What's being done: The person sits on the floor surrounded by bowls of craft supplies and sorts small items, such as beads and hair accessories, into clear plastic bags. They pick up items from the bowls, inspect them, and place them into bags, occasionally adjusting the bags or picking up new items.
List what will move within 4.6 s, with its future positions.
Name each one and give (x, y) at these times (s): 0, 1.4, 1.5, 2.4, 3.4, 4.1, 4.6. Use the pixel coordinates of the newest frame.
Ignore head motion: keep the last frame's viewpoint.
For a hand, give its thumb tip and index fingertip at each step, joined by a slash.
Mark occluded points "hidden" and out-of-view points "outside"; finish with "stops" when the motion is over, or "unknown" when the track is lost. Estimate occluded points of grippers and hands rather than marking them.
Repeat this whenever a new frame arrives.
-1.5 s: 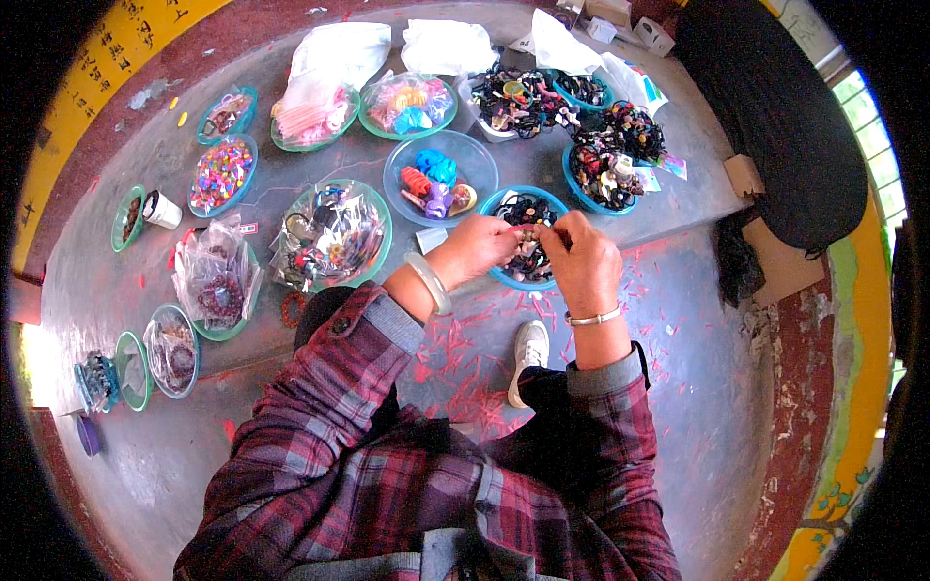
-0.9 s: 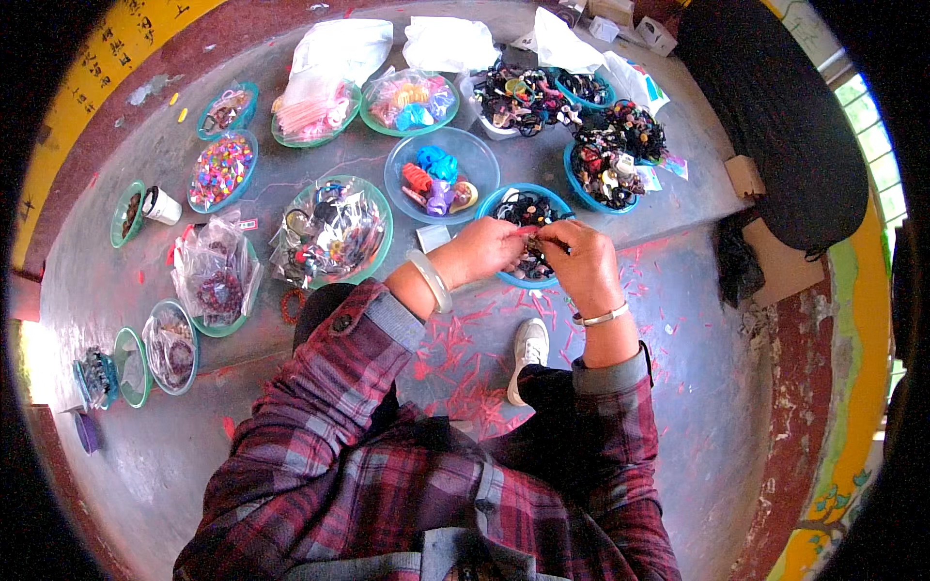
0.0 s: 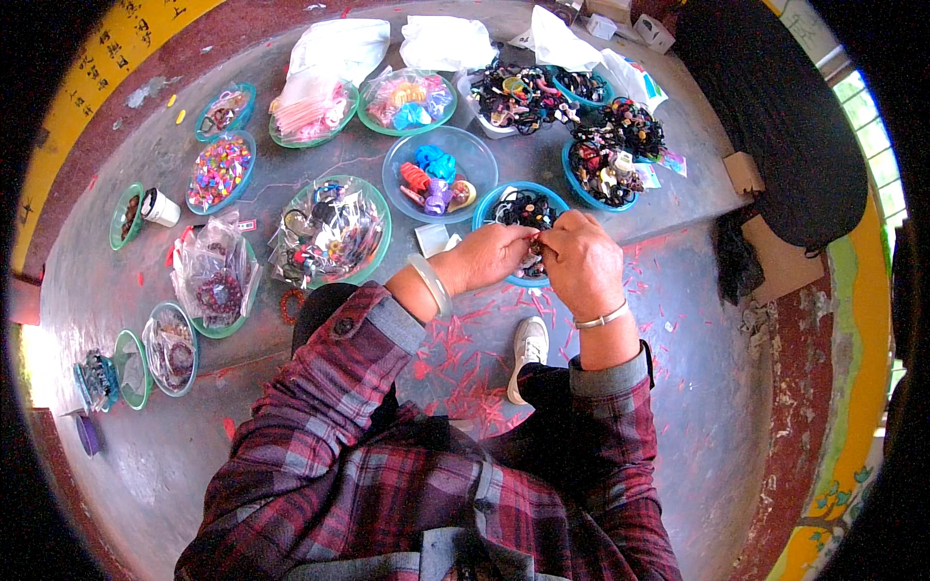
black hair tie with small charm: (536, 244) (536, 214) (538, 211) (537, 233) (530, 241) (533, 234) (524, 234)
left hand: (529, 243)/(538, 239) (508, 196)/(531, 202) (506, 196)/(530, 202) (530, 225)/(545, 238) (522, 221)/(538, 237) (524, 220)/(540, 231) (519, 217)/(534, 230)
right hand: (552, 244)/(546, 242) (568, 238)/(576, 207) (564, 233)/(562, 213) (545, 243)/(556, 244) (546, 237)/(555, 232) (554, 237)/(549, 226) (545, 237)/(540, 232)

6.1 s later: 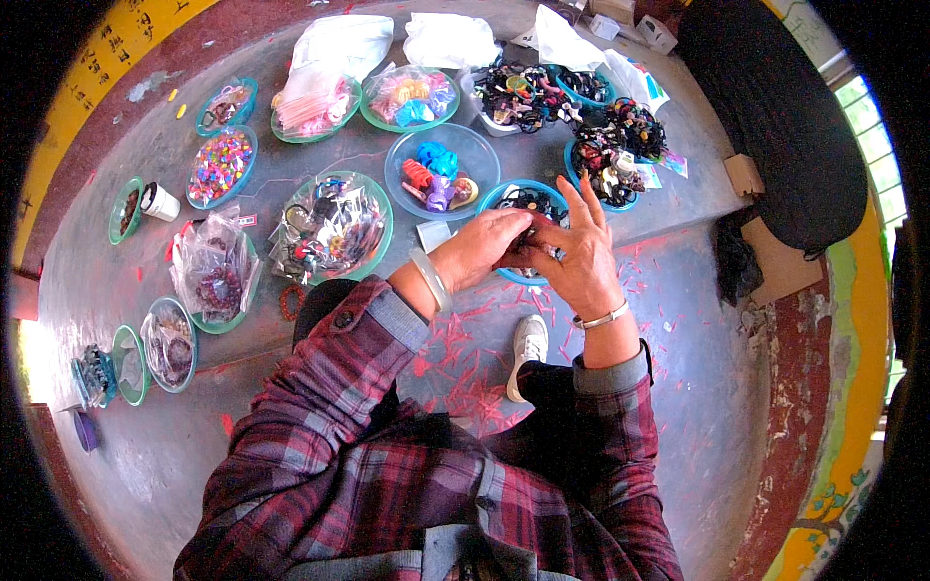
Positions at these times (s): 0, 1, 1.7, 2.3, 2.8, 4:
black hair tie with small charm: (530, 232) (533, 231) (533, 226) (542, 227) stops

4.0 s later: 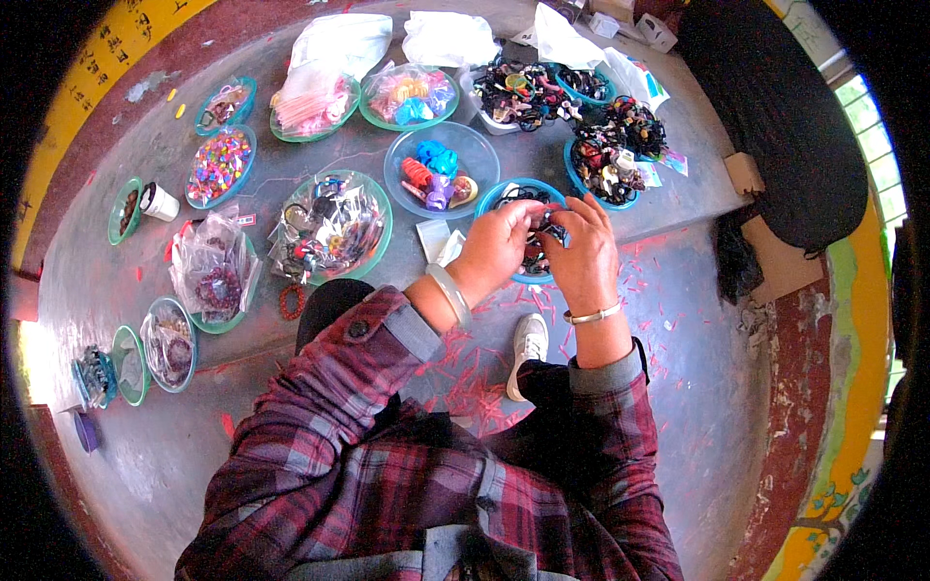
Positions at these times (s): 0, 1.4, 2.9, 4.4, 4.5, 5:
left hand: (530, 216)/(541, 209) (536, 227)/(545, 228) (536, 221)/(551, 223) (530, 210)/(544, 213) stops
right hand: (551, 236)/(558, 215) (558, 234)/(561, 221) (559, 229)/(560, 222) (565, 221)/(562, 219) (567, 222)/(564, 221) (577, 217)/(566, 222)

